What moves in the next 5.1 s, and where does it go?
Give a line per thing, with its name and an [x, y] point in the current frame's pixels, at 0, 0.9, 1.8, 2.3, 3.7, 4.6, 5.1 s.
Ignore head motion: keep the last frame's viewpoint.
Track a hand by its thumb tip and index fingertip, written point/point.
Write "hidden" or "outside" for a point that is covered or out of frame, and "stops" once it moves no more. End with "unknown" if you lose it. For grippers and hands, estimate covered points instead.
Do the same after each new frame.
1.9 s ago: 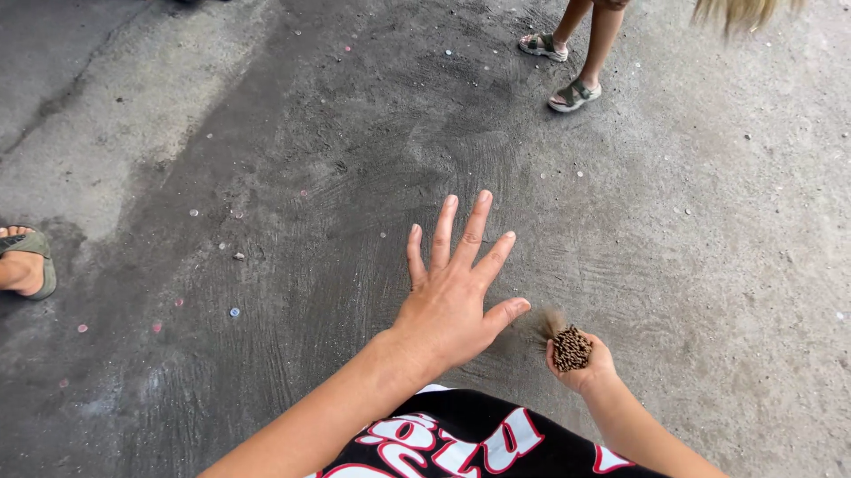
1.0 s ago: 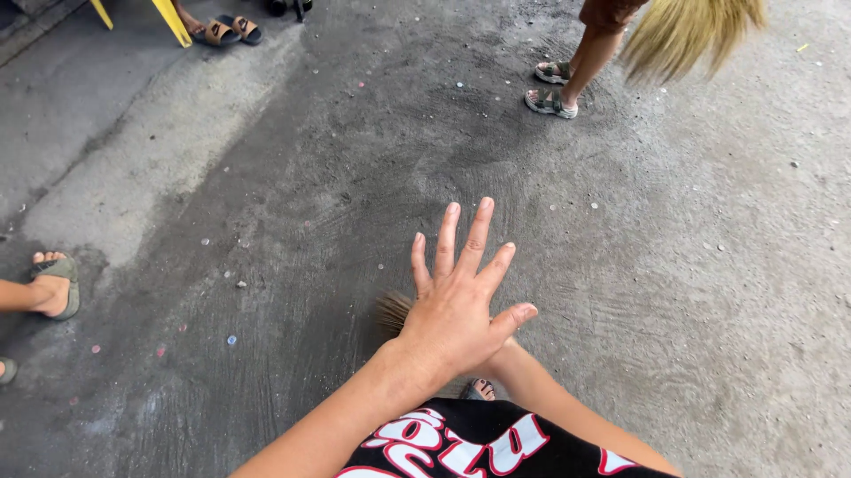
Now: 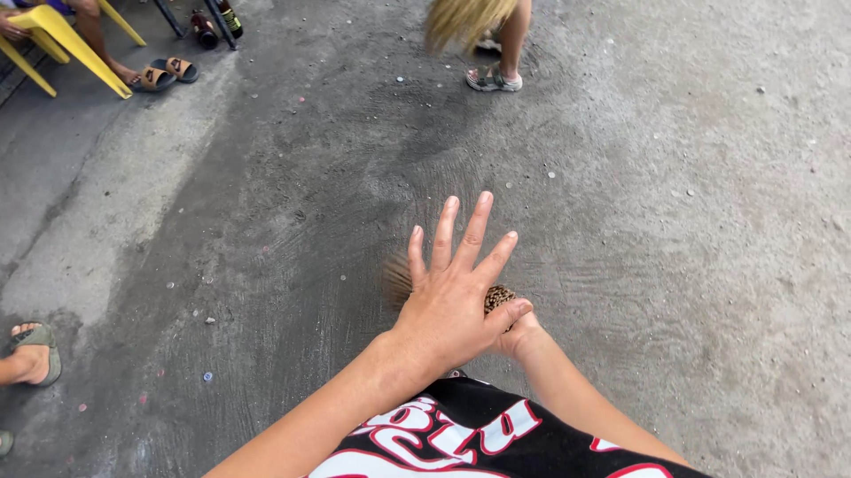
brown stick broom: [495, 299] [512, 276] [523, 179] [516, 204] [672, 152] [672, 126] [578, 61]
left hand: [527, 309]/[511, 238] [551, 265]/[534, 201] [541, 125]/[532, 77] [503, 90]/[489, 51] [617, 36]/[592, 3] [641, 13]/outside outside
right hand: [497, 279]/[457, 280] [516, 263]/[491, 257] [528, 163]/[506, 155] [525, 182]/[513, 188] [680, 141]/[663, 143] [688, 121]/[669, 122] [582, 51]/[564, 52]

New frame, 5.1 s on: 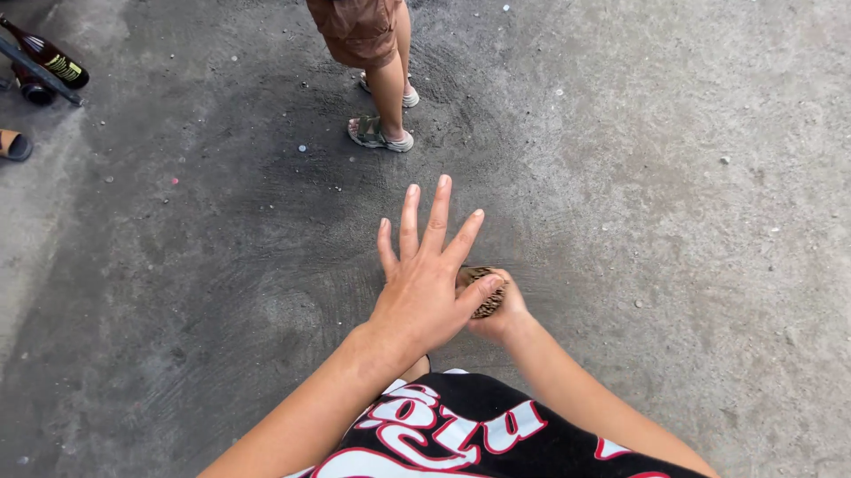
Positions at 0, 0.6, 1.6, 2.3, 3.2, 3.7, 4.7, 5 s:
brown stick broom: [479, 284] [607, 254] [730, 197] [658, 133] [668, 67] [726, 43] [706, 10] outside
left hand: [498, 286]/[479, 217] [461, 223]/[440, 165] [715, 123]/[695, 69] [774, 60]/[755, 9] outside outside outside outside
right hand: [484, 268]/[460, 267] [620, 242]/[602, 240] [738, 192]/[723, 187] [668, 119]/[655, 121] [665, 32]/[636, 47] [754, 29]/[741, 31] outside/[699, 1] outside

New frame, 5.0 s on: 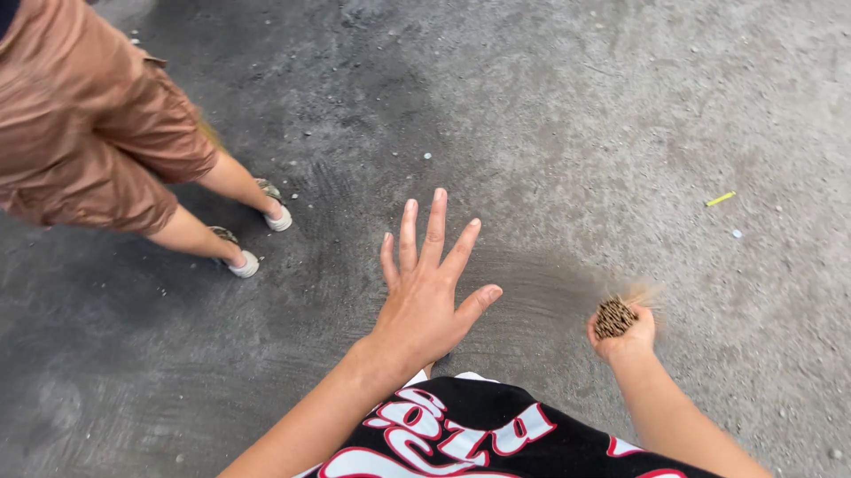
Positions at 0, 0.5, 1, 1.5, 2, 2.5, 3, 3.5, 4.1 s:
brown stick broom: [618, 313] [490, 209] [563, 142] [525, 83] [582, 34] outside [432, 7] outside outside
left hand: [498, 291]/[476, 224] [516, 174]/[496, 93] [470, 75]/[439, 21] outside outside outside outside outside outside
right hand: [631, 305]/[613, 299] [492, 189]/[466, 181] [570, 130]/[555, 134] [518, 63]/[506, 69] [586, 20]/[574, 27] outside outside/[429, 3] outside outside

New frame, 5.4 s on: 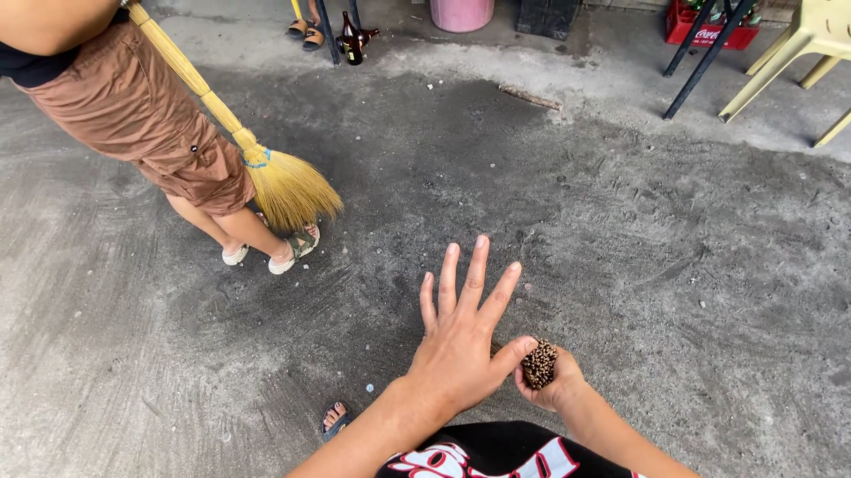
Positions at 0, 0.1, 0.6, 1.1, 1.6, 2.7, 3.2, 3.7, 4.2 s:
brown stick broom: [537, 364] [532, 366] [501, 354] [489, 351] [487, 344] stops
left hand: [531, 343]/[514, 264] [532, 345]/[515, 266] [515, 270]/[479, 178] [440, 207]/[352, 155] [407, 198]/[364, 197] [315, 209]/[289, 232] [408, 229]/[362, 229] [412, 225]/[364, 223] [418, 227]/[371, 219]
right hand: [545, 344]/[528, 345] [541, 344]/[525, 345] [525, 334]/[505, 342] [502, 330]/[486, 338] [499, 322]/[485, 329] stops

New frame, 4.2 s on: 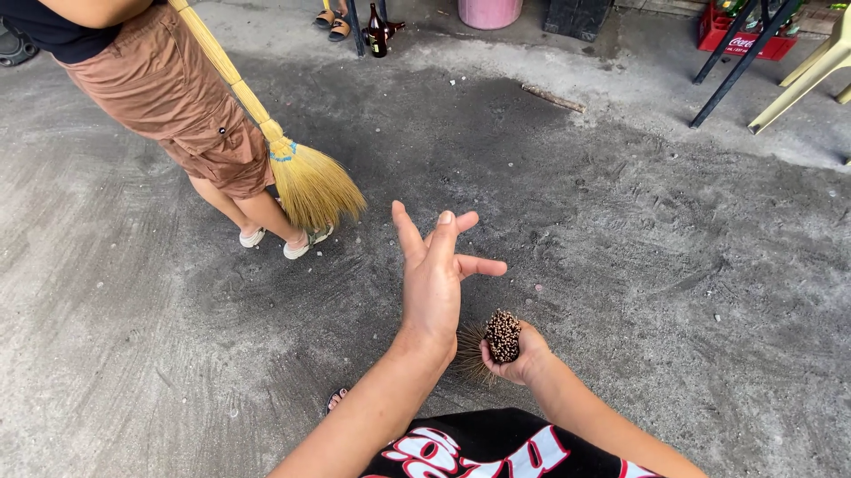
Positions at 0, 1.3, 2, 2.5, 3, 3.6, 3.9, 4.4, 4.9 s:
brown stick broom: [496, 340] [466, 332] [631, 385] [625, 315] [450, 265] [690, 268] [543, 248] [652, 261] [629, 163]
left hand: [444, 215]/[395, 207] [439, 236]/[387, 222] [502, 240]/[515, 236] [530, 230]/[532, 227] [563, 170]/[528, 148] [532, 150]/[504, 146] [555, 151]/[524, 138] [615, 127]/[572, 114] [719, 89]/[664, 72]
right hand: [510, 318]/[493, 324] [475, 315]/[446, 315] [692, 395]/[682, 374] [647, 301]/[629, 297] [490, 234]/[470, 246] [651, 255]/[637, 253] [556, 222]/[540, 226] [687, 256]/[670, 252] [645, 149]/[620, 146]

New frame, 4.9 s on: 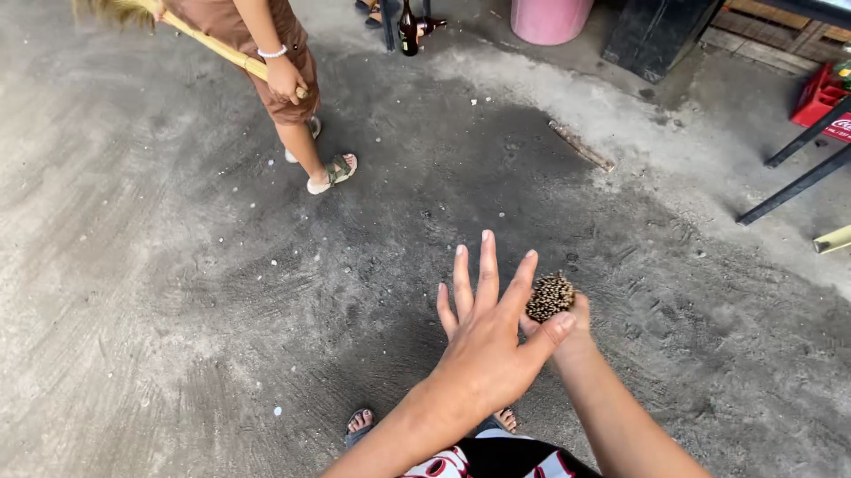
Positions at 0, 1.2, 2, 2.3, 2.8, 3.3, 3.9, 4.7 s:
brown stick broom: [549, 297] [598, 293] [619, 288] [572, 232] [503, 146] [475, 190] [465, 191] [468, 207]
left hand: [567, 320]/[527, 254] [610, 253]/[557, 180] [635, 286]/[588, 241] [620, 261]/[578, 206] [527, 153]/[496, 115] [486, 155]/[488, 168] [460, 156]/[467, 166] [457, 173]/[459, 176]
right hand: [574, 287]/[547, 272] [624, 289]/[606, 272] [642, 293]/[614, 272] [590, 224]/[556, 208] [504, 142]/[482, 143] [488, 159]/[462, 169] [482, 177]/[459, 193] [480, 196]/[464, 209]

